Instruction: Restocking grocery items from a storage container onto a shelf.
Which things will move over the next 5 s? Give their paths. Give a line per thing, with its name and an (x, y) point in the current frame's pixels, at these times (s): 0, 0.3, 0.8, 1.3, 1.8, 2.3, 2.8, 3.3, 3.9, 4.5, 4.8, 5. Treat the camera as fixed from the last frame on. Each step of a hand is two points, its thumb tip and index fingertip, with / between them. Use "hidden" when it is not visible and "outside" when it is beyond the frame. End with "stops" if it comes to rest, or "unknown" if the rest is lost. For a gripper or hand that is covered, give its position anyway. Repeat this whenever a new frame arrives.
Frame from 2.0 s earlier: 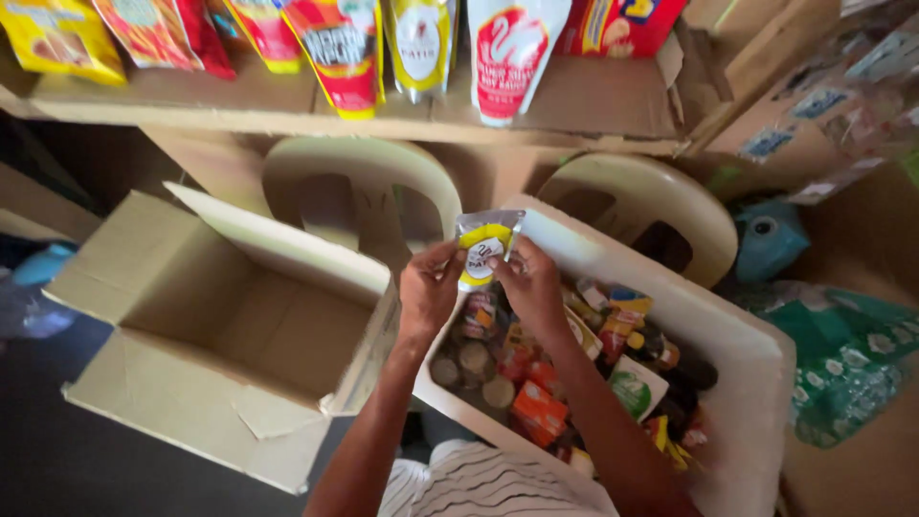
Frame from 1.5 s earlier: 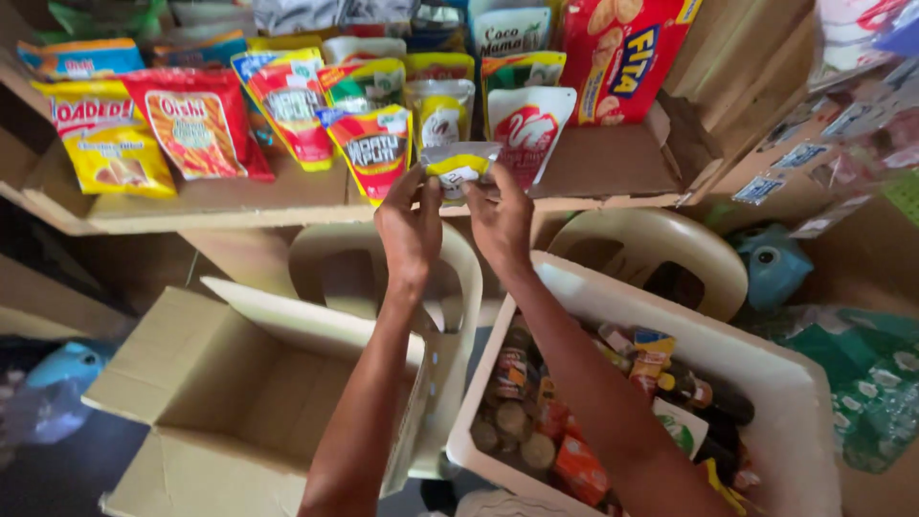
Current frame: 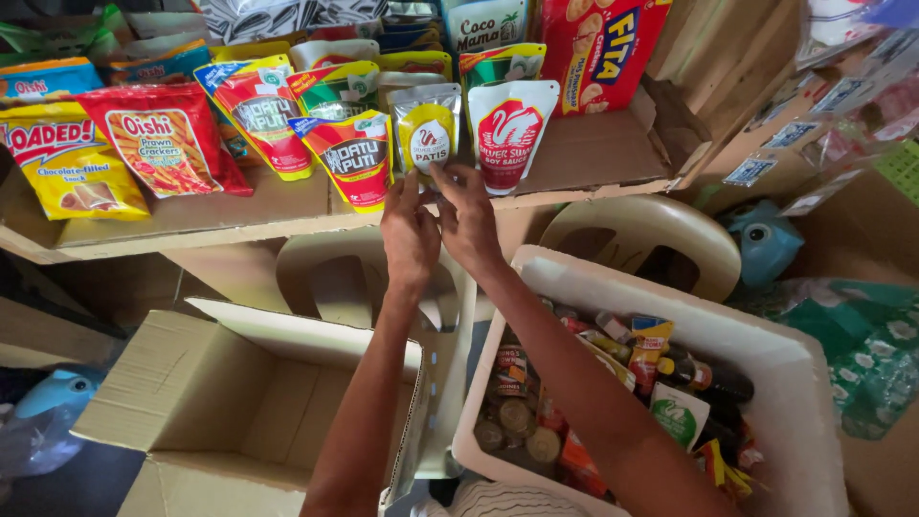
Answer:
silver and yellow Patis pouch: (428, 132) (427, 133) (425, 133) (431, 151) (431, 151) (431, 151) hidden hidden hidden hidden hidden hidden
silver and yellow Patis pouch: (612, 366) (612, 366) (612, 366) (612, 366) (612, 366) (601, 350) (616, 363) (632, 382) (613, 383) (582, 369) (581, 361) (585, 358)
left hand: (417, 211)/(414, 170) (417, 213)/(413, 171) (418, 214)/(413, 172) (421, 221)/(417, 179) (533, 281)/(540, 241) (599, 359)/(598, 329) (606, 375)/(587, 358) (625, 352)/(629, 350) (609, 366)/(614, 366) (596, 369)/(585, 358) (602, 385)/(585, 363) (597, 379)/(583, 361)
right hand: (446, 205)/(431, 163) (445, 205)/(431, 163) (442, 210)/(431, 164) (446, 218)/(432, 174) (545, 280)/(542, 241) (602, 344)/(594, 327) (623, 350)/(622, 341) (635, 343)/(633, 348) (617, 337)/(621, 351) (600, 371)/(595, 354) (606, 386)/(594, 362) (611, 378)/(603, 359)

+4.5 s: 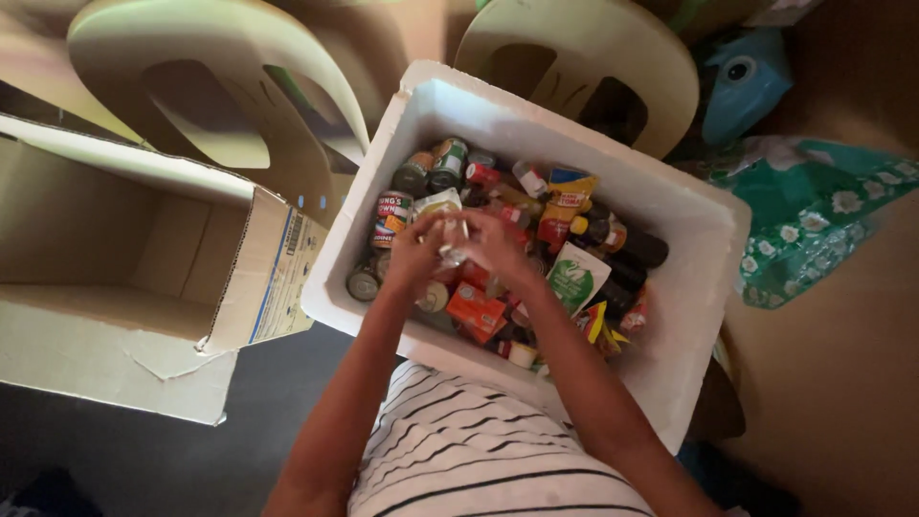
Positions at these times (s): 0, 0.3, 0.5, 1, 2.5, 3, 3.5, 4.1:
silver and yellow Patis pouch: (442, 225) (442, 216) (443, 213) (440, 218) (462, 231) (465, 235) (459, 244) (464, 244)
left hand: (449, 227)/(447, 213) (452, 246)/(445, 219) (450, 239)/(441, 216) (440, 242)/(439, 217) (453, 255)/(458, 257) (460, 261)/(466, 249) (439, 239)/(453, 234) (446, 238)/(455, 228)
right hand: (455, 229)/(458, 210) (460, 247)/(453, 219) (461, 240)/(456, 218) (455, 245)/(446, 229) (458, 266)/(449, 252) (485, 239)/(480, 256) (478, 255)/(476, 263) (495, 225)/(486, 227)

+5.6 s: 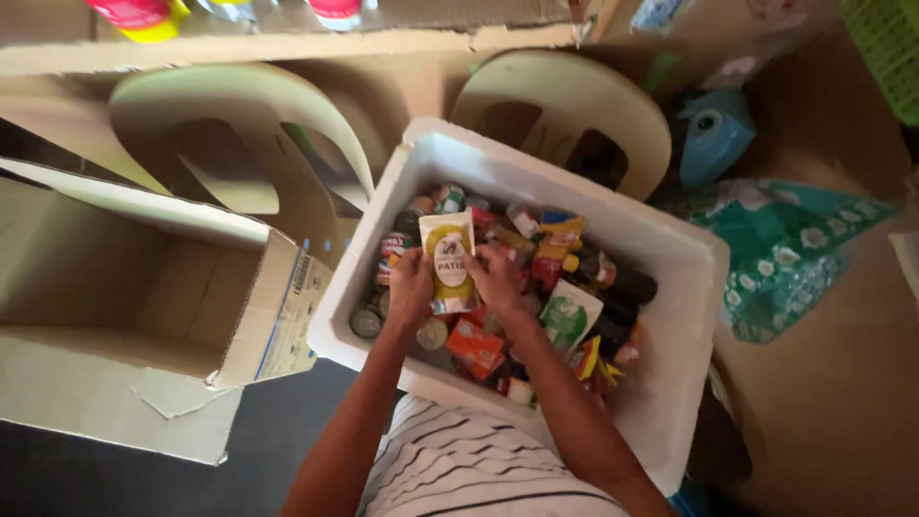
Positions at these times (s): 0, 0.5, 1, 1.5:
silver and yellow Patis pouch: (449, 261) (402, 216) (61, 120) outside
left hand: (431, 254)/(437, 253) (394, 236)/(373, 200) (65, 152)/(16, 104) outside
right hand: (467, 252)/(469, 253) (416, 234)/(418, 200) (118, 156)/(99, 68) outside

